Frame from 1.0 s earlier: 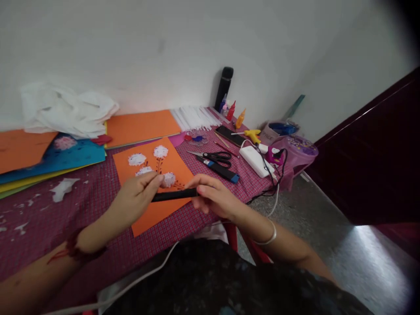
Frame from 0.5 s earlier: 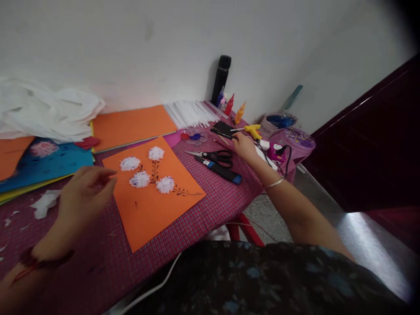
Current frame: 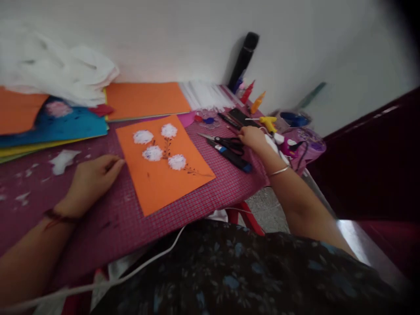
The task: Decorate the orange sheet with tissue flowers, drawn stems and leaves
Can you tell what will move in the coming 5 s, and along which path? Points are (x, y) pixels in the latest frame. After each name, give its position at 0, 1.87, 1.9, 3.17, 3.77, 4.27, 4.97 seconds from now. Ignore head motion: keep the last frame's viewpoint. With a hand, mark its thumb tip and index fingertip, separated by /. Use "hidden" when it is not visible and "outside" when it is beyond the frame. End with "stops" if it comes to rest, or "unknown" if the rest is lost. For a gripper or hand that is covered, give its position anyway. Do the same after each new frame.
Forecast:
red pencil: (236, 133) (252, 151) (250, 153) (167, 169) (163, 163) (170, 167) (166, 170)
left hand: (123, 161)/(124, 164) (125, 168)/(125, 167) (125, 168)/(125, 167) (158, 223)/(165, 217) (154, 219)/(166, 212) (142, 190)/(147, 186) (143, 190)/(147, 186)
right hand: (241, 135)/(242, 136) (251, 157)/(243, 153) (250, 159)/(243, 154) (163, 172)/(160, 174) (158, 160)/(158, 170) (160, 170)/(157, 172) (158, 172)/(156, 175)

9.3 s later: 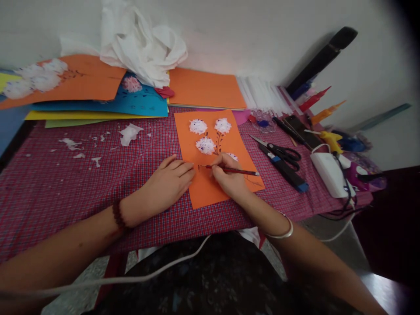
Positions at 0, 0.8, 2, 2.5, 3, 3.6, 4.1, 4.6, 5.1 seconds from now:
red pencil: (230, 170) (229, 170) (230, 169) (230, 171) (233, 170) (252, 160) (237, 177) (237, 184) (236, 183)
left hand: (190, 180)/(196, 175) (190, 180)/(196, 175) (190, 180)/(196, 175) (191, 180)/(196, 175) (190, 180)/(196, 174) (190, 180)/(197, 174) (186, 172)/(189, 167) (194, 188)/(192, 167) (191, 182)/(193, 167)
right hand: (213, 168)/(215, 170) (214, 168)/(215, 169) (215, 168)/(216, 170) (216, 169)/(216, 171) (217, 169)/(217, 172) (235, 150)/(228, 159) (218, 175)/(216, 175) (217, 181)/(214, 182) (216, 179)/(214, 179)

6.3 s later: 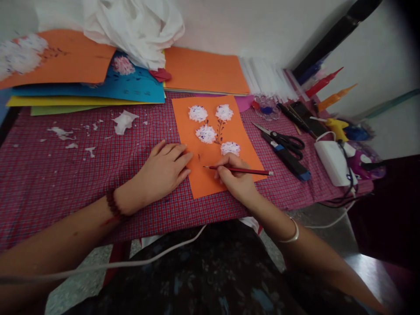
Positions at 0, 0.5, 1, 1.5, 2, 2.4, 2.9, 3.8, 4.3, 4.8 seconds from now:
left hand: (189, 169)/(192, 158) (189, 168)/(192, 156) (188, 167)/(192, 156) (189, 168)/(191, 156) (189, 167)/(191, 156) (188, 167)/(191, 156) (194, 179)/(193, 156) (193, 178)/(193, 156) (191, 174)/(193, 157) (191, 174)/(193, 157)
right hand: (219, 169)/(217, 170) (222, 170)/(220, 170) (218, 169)/(217, 172) (227, 161)/(223, 163) (219, 169)/(218, 169) (219, 169)/(217, 170) (219, 169)/(218, 173) stops

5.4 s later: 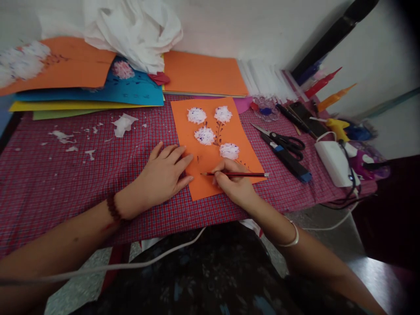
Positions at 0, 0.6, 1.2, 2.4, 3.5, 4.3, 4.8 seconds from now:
red pencil: (234, 174) (237, 172) (236, 173) (238, 172) (253, 178) (246, 180) (245, 184)
left hand: (190, 175)/(193, 158) (190, 175)/(192, 158) (190, 175)/(193, 158) (191, 175)/(191, 158) (174, 157)/(175, 142) stops
right hand: (216, 173)/(216, 176) (219, 170)/(218, 172) (219, 169)/(217, 171) (222, 171)/(220, 175) (233, 169)/(229, 168) (222, 179)/(223, 180) (224, 177)/(217, 179)

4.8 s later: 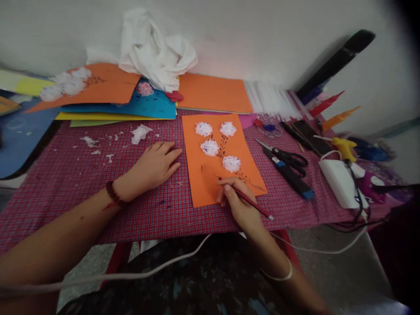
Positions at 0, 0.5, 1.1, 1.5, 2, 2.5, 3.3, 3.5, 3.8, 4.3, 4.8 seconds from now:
red pencil: (243, 196) (287, 197) (279, 173) (298, 182) (246, 173) (247, 170) (249, 170) (249, 171) (251, 168) stops
orange sheet with four tissue flowers: (219, 156) (222, 157) (229, 146) stops
left hand: (180, 163)/(181, 152) (186, 161)/(187, 149) (195, 156)/(196, 143) (203, 183)/(205, 176) (210, 197)/(212, 193) (202, 179)/(200, 177) (203, 176)/(200, 176) (202, 176)/(204, 176) (201, 178)/(207, 178) (202, 177)/(205, 175) (203, 177)/(197, 179)
right hand: (224, 187)/(218, 189) (273, 183)/(269, 177) (265, 164)/(261, 161) (286, 164)/(272, 160) (228, 171)/(229, 168) (227, 170)/(228, 173) (228, 171)/(228, 172) (229, 171)/(228, 170) (232, 165)/(230, 170) (230, 166)/(229, 168) (230, 164)/(230, 173)

